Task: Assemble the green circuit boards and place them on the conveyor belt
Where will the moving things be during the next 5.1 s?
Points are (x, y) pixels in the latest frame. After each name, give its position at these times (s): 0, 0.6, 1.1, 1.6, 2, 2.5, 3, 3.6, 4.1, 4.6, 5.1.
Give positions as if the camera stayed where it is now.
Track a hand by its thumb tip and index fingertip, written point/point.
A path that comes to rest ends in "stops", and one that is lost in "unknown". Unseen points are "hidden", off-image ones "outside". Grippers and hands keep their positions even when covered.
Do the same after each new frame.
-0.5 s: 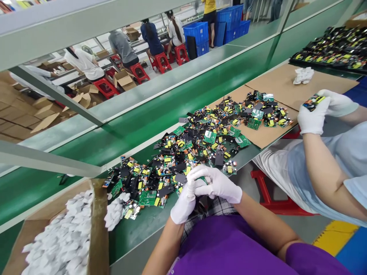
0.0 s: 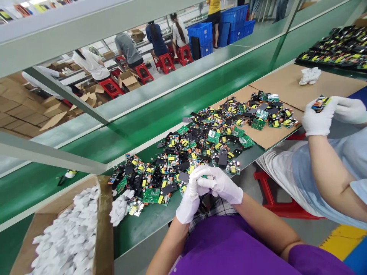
green circuit board with black tab: (203, 180) (200, 185) (201, 182) (179, 195) (119, 238) (119, 240) (128, 224) (168, 192) (199, 169) (201, 164) (208, 179)
white plastic cap: hidden (197, 183) (198, 182) (175, 196) (130, 234) (131, 232) (138, 215) hidden hidden hidden hidden
white plastic cap: hidden hidden hidden hidden hidden (126, 198) (133, 194) hidden hidden hidden hidden
left hand: (192, 178)/(208, 177) (188, 169)/(204, 174) (195, 173)/(199, 183) (171, 195)/(172, 183) (102, 234)/(122, 236) (104, 238)/(117, 231) (116, 218)/(124, 205) (160, 189)/(162, 177) unknown
right hand: (196, 184)/(191, 182) (196, 196)/(188, 175) (195, 192)/(191, 172) (175, 208)/(161, 194) (131, 206)/(122, 199) (130, 197)/(129, 201) (132, 207)/(129, 192) (179, 191)/(177, 181) (208, 163)/(199, 158) (209, 165)/(203, 159) (207, 174)/(200, 165)

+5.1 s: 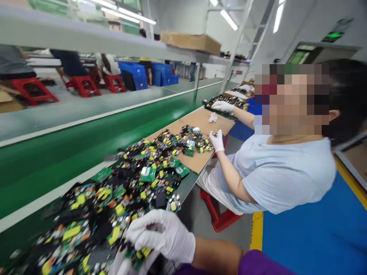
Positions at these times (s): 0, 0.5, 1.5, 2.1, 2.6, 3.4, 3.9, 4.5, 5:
green circuit board with black tab: (139, 252) (126, 262) outside outside outside outside outside outside outside
right hand: (135, 246)/(128, 232) (143, 257)/(136, 249) outside outside outside outside/(99, 269) outside outside outside/(95, 274)

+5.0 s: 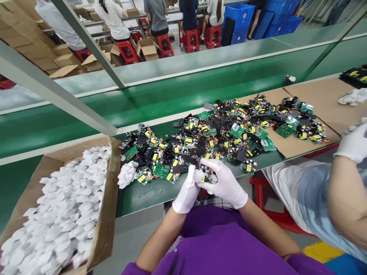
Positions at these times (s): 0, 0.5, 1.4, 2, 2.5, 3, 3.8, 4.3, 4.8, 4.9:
green circuit board with black tab: (206, 176) (215, 177) (215, 180) (206, 179) (220, 175) hidden hidden hidden hidden (90, 146)
white plastic cap: (199, 176) (200, 176) (205, 175) (205, 177) (207, 179) (210, 181) hidden hidden (167, 170) (164, 141)
left hand: (196, 163)/(205, 169) (203, 170)/(202, 177) (203, 169)/(208, 167) (204, 167)/(207, 180) (202, 173)/(205, 178) unknown
right hand: (198, 184)/(199, 161) (200, 178)/(199, 161) (197, 182)/(197, 159) (196, 186)/(198, 159) (198, 185)/(197, 167) (205, 176)/(196, 167) (196, 182)/(194, 162) (194, 172)/(191, 161) (178, 173)/(171, 151) (176, 145)/(171, 128)

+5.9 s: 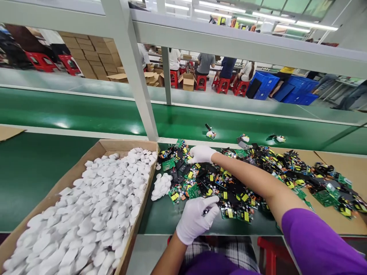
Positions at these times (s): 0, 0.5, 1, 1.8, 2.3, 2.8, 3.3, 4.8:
green circuit board with black tab: (189, 158) (204, 158) (185, 212) (173, 209) (181, 220) (241, 216) (269, 227) (277, 219)
white plastic cap: hidden hidden hidden (171, 180) (194, 194) (225, 215) (235, 222) hidden
left hand: (216, 207)/(220, 199) (203, 196)/(206, 191) (188, 208)/(186, 195) (172, 201)/(168, 181) (166, 202)/(177, 208) (205, 193)/(210, 196) (226, 202)/(224, 210) (229, 205)/(226, 190)
right hand: (189, 162)/(193, 159) (205, 159)/(201, 152) (204, 191)/(193, 183) (173, 178)/(171, 178) (193, 202)/(188, 193) (220, 215)/(224, 203) (233, 222)/(228, 209) (235, 219)/(241, 215)

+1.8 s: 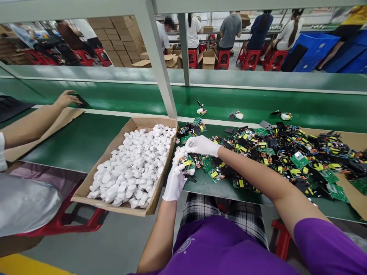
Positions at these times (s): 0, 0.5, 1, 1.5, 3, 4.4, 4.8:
green circuit board with black tab: (186, 165) (190, 166) (241, 167) (266, 176) (274, 168) (296, 181) (278, 182)
white plastic cap: (186, 150) (205, 159) (231, 176) (240, 182) hidden hidden hidden
left hand: (186, 164)/(184, 150) (181, 161)/(190, 168) (214, 158)/(220, 163) (234, 166)/(232, 175) (236, 168)/(235, 159) (248, 170)/(248, 172) (233, 166)/(232, 161)
right hand: (188, 149)/(186, 149) (203, 164)/(199, 157) (227, 176)/(231, 166) (237, 180)/(235, 172) (240, 179)/(245, 175) (247, 189)/(248, 184) (247, 193)/(245, 178)

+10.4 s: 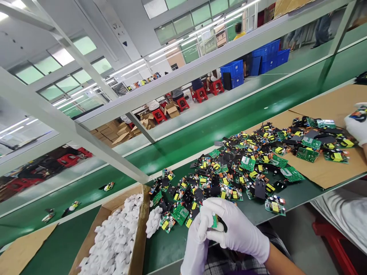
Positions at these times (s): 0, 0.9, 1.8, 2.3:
green circuit board with black tab: (212, 222) (208, 223) (155, 241) (150, 235)
right hand: (208, 232)/(201, 209) (202, 235)/(193, 210) (164, 218)/(158, 215) (163, 220)/(156, 221)

